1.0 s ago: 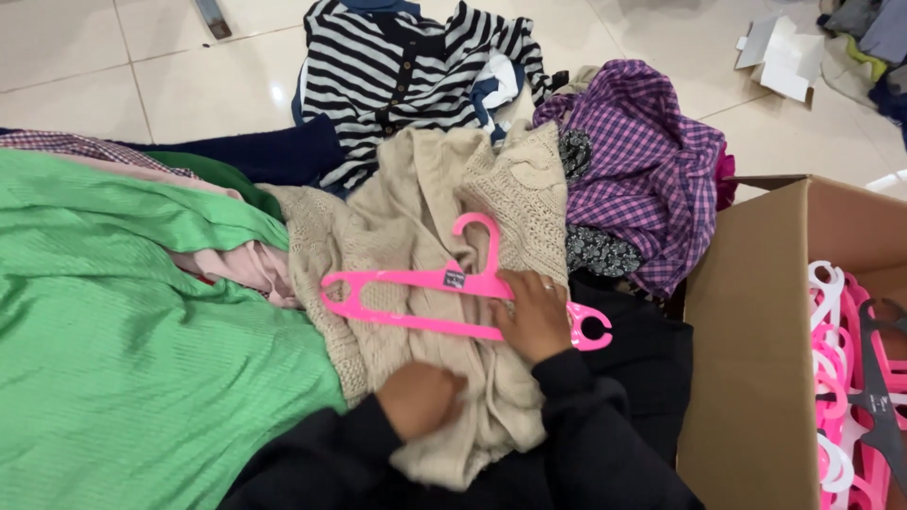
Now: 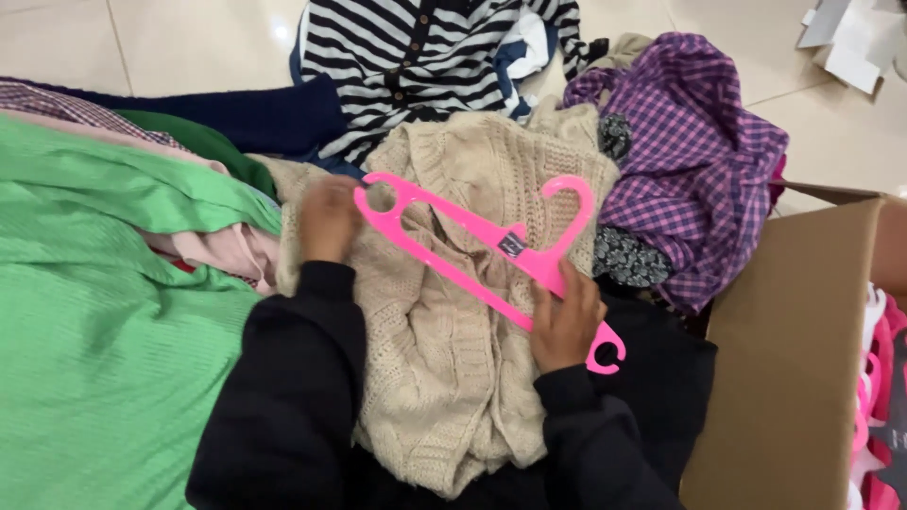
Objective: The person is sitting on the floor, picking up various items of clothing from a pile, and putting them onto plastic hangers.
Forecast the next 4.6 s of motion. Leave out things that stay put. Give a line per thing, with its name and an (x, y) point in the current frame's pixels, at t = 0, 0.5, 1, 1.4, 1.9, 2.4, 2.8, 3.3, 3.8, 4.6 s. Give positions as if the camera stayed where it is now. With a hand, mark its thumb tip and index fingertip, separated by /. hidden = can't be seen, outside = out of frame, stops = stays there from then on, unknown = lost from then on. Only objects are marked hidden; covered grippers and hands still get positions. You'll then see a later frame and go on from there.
pink plastic hanger: (499, 264) (499, 262) (521, 262) (493, 256) (541, 260) (487, 305) (467, 269) (446, 288) (462, 296) (504, 309)
beige cable-knit cardigan: (453, 297) (456, 297) (441, 296) (424, 314) (443, 353) (433, 318) (395, 344) (431, 315) (410, 301) (419, 298)
left hand: (353, 191)/(353, 185) (402, 208)/(393, 198) (303, 182)/(304, 165) (404, 217)/(398, 195) (317, 118)/(328, 96) (258, 245)/(234, 234) (439, 244)/(441, 222) (395, 282)/(323, 229) (435, 304)/(432, 260) (288, 232)/(275, 194)
right hand: (534, 286)/(561, 262) (532, 287)/(560, 261) (558, 295)/(593, 273) (541, 269)/(569, 255) (598, 272)/(627, 267) (540, 320)/(558, 315) (489, 287)/(526, 266) (478, 293)/(506, 255) (465, 295)/(491, 253) (532, 300)/(556, 245)

